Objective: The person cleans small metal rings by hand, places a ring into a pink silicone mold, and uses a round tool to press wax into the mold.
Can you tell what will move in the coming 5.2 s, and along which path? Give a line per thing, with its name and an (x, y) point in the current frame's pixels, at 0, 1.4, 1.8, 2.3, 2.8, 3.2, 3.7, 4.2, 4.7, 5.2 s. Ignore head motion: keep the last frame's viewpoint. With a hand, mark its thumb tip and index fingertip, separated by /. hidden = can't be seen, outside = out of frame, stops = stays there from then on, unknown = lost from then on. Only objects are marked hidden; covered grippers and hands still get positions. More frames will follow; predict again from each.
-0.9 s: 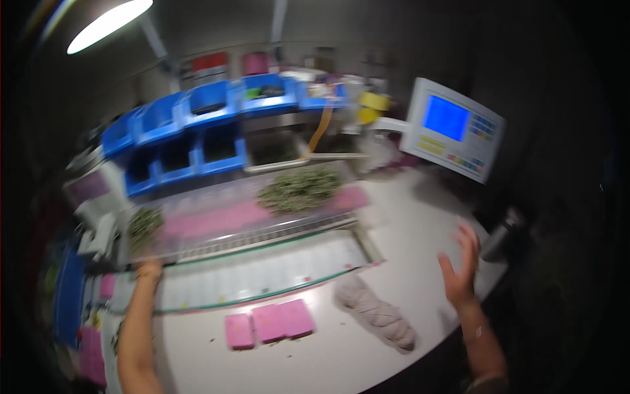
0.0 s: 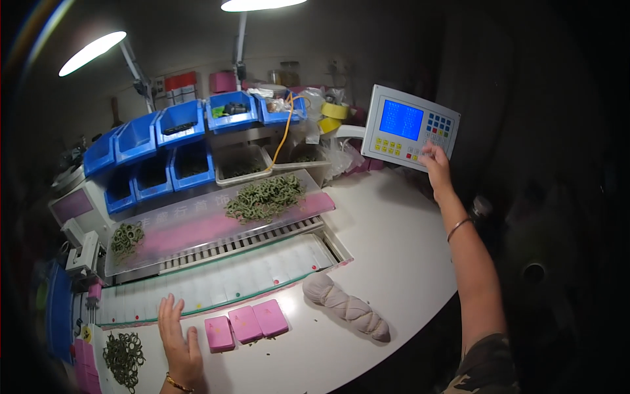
pink silicone mold: (271, 318) (276, 356) (273, 366) (272, 350) (263, 362) (273, 375) (263, 374) (279, 381) (281, 378) (276, 374)
small green wax ring: hidden hidden hidden hidden (247, 353) (258, 350) (273, 346) (279, 353) (270, 345) (273, 344)
left hand: (189, 332)/(178, 306) (287, 373)/(268, 333) (286, 387)/(266, 335) (272, 373)/(246, 326) (217, 334)/(250, 341) (243, 340)/(258, 355) (222, 341)/(255, 345) (275, 361)/(275, 356) (275, 356)/(276, 359) (272, 355)/(268, 354)
right hand: (416, 159)/(418, 150) (283, 393)/(263, 335) (278, 381)/(263, 350) (277, 365)/(269, 330) (268, 392)/(262, 385) (264, 365)/(255, 347) (283, 357)/(284, 361) (287, 367)/(292, 361) (285, 346)/(277, 334) (281, 346)/(275, 338)

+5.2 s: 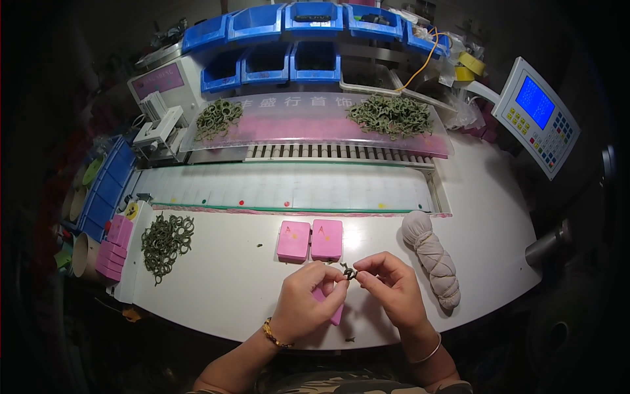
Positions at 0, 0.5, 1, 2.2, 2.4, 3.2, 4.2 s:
pink silicone mold: (331, 305) (331, 299) (335, 276) (349, 248) (351, 242) (339, 244) (326, 233)
small green wax ring: (349, 272) (353, 263) (354, 248) hidden hidden hidden hidden
round-headed wrapped cloth tool: (431, 257) (431, 257) (431, 257) (431, 257) (431, 257) (431, 254) (404, 248)
left hand: (343, 283)/(339, 281) (343, 273)/(340, 275) (351, 253)/(348, 247) (331, 214)/(347, 232) (355, 216)/(361, 225) (325, 208)/(335, 207) (300, 207)/(316, 207)
right hand: (358, 276)/(355, 265) (358, 267)/(353, 255) (362, 248)/(359, 237) (357, 267)/(354, 248) (362, 257)/(355, 243) (419, 267)/(426, 217) (409, 262)/(388, 235)

